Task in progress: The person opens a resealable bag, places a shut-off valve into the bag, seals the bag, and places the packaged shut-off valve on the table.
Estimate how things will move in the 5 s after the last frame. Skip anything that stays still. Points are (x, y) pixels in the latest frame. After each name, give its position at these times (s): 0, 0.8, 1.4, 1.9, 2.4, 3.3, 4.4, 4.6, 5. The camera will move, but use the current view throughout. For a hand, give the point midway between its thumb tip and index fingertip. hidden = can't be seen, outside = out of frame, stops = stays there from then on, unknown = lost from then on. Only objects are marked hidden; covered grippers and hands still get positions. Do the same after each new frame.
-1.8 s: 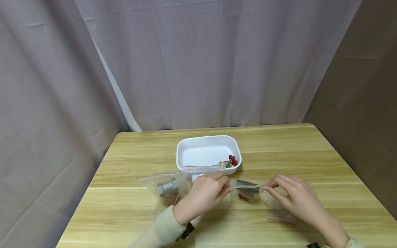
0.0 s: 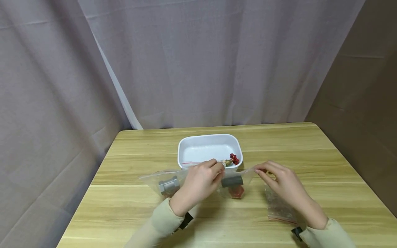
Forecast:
small clear resealable bag: (280, 207) (280, 207) (280, 207) (280, 207) (275, 201) (274, 200) (275, 206) stops
left hand: (229, 172) (246, 178) (273, 204) (277, 216) (276, 222) (274, 221) (272, 221) (272, 220) (272, 212)
right hand: (262, 170) (270, 180) (282, 194) (280, 204) (274, 217) (271, 216) (275, 221) (275, 222) (280, 212)

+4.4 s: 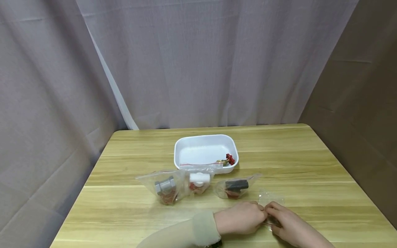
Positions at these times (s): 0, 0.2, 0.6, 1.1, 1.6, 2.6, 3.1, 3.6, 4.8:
small clear resealable bag: (270, 205) (271, 204) (270, 204) (272, 190) (269, 188) (269, 188) (268, 187) (265, 185) (254, 183)
left hand: (267, 220) (267, 219) (267, 211) (269, 189) (268, 186) (273, 191) (272, 202) (273, 197) (254, 179)
right hand: (270, 220) (270, 221) (275, 211) (282, 192) (279, 188) (275, 186) (281, 180) (280, 177) (268, 178)

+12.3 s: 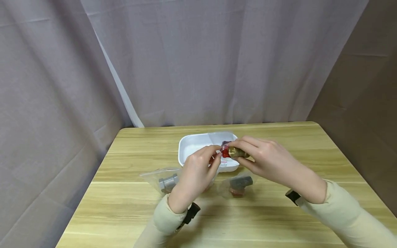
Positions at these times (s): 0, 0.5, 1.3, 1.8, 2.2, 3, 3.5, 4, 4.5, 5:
small clear resealable bag: hidden (223, 155) (227, 162) (228, 164) (230, 165) (233, 170) (232, 170) (231, 170) (234, 174) (234, 177)
brass shut-off valve with red handle: hidden (230, 156) (232, 162) (233, 164) (235, 166) (234, 171) (233, 171) (232, 171) (234, 173) (233, 181)

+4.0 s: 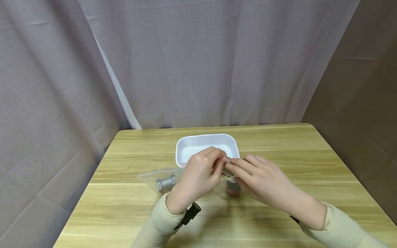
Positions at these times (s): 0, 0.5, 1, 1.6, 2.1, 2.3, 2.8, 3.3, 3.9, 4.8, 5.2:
small clear resealable bag: (227, 169) (229, 174) (229, 177) (229, 181) (229, 184) (229, 185) (225, 197) (223, 206) (223, 207) stops
brass shut-off valve with red handle: (228, 171) (229, 172) (229, 180) (228, 185) (229, 186) (229, 188) (225, 199) (223, 207) (222, 208) stops
left hand: (231, 159) (229, 161) (228, 165) (225, 170) (224, 172) (224, 175) (222, 189) (221, 197) (223, 200) (228, 205) (227, 205)
right hand: (235, 169) (238, 176) (243, 176) (244, 180) (244, 179) (244, 184) (240, 197) (236, 205) (236, 208) (231, 203) (232, 206)

